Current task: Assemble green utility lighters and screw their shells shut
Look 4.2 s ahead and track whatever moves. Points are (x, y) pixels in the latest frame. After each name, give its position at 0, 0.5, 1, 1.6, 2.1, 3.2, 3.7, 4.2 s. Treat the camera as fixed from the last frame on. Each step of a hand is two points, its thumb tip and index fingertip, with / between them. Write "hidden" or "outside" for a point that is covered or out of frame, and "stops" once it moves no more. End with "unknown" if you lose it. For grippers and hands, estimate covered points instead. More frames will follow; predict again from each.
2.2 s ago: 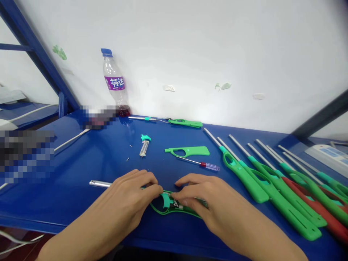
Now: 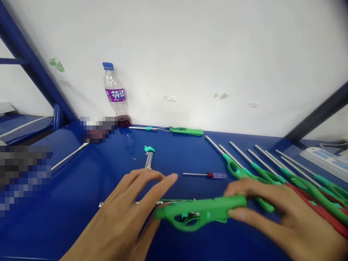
green utility lighter with metal nozzle: (177, 204) (174, 209) (173, 210) (174, 210) (174, 210) (178, 201) (181, 200) (173, 208)
green lighter shell half: (201, 211) (195, 204) (194, 209) (194, 208) (193, 209) (198, 204) (203, 205) (196, 213)
left hand: (154, 198)/(175, 181) (157, 195)/(169, 193) (159, 203)/(171, 206) (159, 202)/(168, 210) (162, 197)/(172, 204) (154, 198)/(163, 192) (151, 192)/(174, 186) (147, 198)/(163, 198)
right hand: (225, 198)/(224, 192) (207, 210)/(199, 194) (209, 214)/(199, 201) (207, 214)/(198, 196) (204, 212)/(202, 213) (198, 213)/(189, 200) (192, 220)/(186, 190) (183, 228)/(177, 194)

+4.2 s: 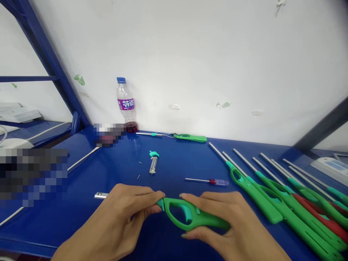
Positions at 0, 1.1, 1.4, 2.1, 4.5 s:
green utility lighter with metal nozzle: (174, 210) (168, 209) (175, 209) (189, 213) (190, 247)
green lighter shell half: (196, 215) (186, 215) (193, 214) (211, 212) (213, 256)
left hand: (151, 198)/(166, 199) (150, 194)/(169, 204) (161, 201)/(171, 206) (161, 215)/(173, 215) (156, 244)/(165, 250)
right hand: (184, 231)/(179, 197) (169, 234)/(169, 196) (178, 232)/(175, 205) (202, 211)/(203, 220) outside/(194, 235)

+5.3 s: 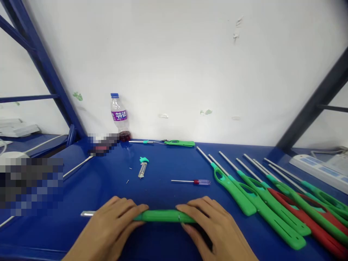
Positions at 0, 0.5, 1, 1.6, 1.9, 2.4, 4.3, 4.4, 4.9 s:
green utility lighter with metal nozzle: (155, 216) (145, 214) (146, 215) (146, 215) (146, 215) (146, 215) (142, 216) (141, 217) (139, 214)
small screwdriver with purple and red handle: (194, 182) (194, 182) (193, 181) (194, 189) (198, 185) (211, 197) hidden (213, 198) (205, 186)
tiny silver screw: (127, 181) (127, 181) (127, 181) (127, 181) (127, 181) (157, 188) (185, 210) (188, 209) hidden
left hand: (141, 218)/(148, 210) (124, 222)/(132, 206) unknown
right hand: (187, 225)/(175, 210) (208, 219)/(182, 198) (211, 198)/(190, 188) (210, 199)/(194, 192) (212, 196)/(199, 187) (224, 188)/(216, 184) unknown

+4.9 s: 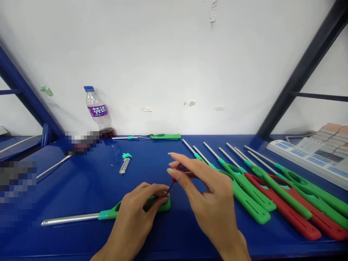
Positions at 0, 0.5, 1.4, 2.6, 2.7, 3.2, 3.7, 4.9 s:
green utility lighter with metal nozzle: (118, 210) (120, 211) (122, 211) (123, 210) (123, 210) (103, 214) stops
small screwdriver with purple and red handle: (176, 176) (167, 174) (158, 176) (169, 181) (170, 181) (159, 179) (147, 180) (147, 179)
left hand: (164, 195)/(171, 192) (162, 195)/(170, 195) (160, 196)/(166, 201) (167, 194)/(173, 198) (167, 195)/(174, 197) (145, 209)/(155, 198) stops
right hand: (174, 172)/(167, 159) (163, 162)/(153, 150) (157, 169)/(142, 159) (164, 172)/(158, 174) (165, 172)/(161, 176) (153, 176)/(152, 169) (141, 178)/(130, 165) (145, 173)/(136, 156)

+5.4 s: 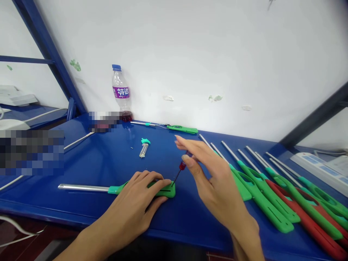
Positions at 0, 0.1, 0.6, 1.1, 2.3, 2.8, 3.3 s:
right hand: (184, 158)/(172, 140) (185, 160)/(169, 142) (184, 156)/(173, 144) (177, 162)/(168, 148) (173, 159)/(164, 150) (185, 157)/(170, 142) (174, 157)/(169, 153)

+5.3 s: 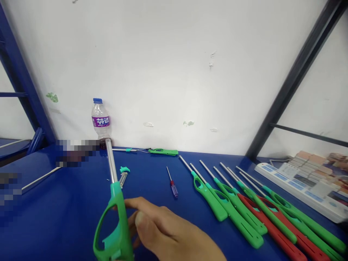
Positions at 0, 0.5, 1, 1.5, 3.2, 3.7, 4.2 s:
green utility lighter with metal nozzle: (116, 214) (156, 190) (128, 190) (120, 191) (123, 191) stops
right hand: (124, 220)/(115, 213) (149, 180)/(154, 185) (120, 206)/(132, 179) (105, 217)/(125, 181) outside/(118, 198) outside/(113, 215) outside/(116, 207)

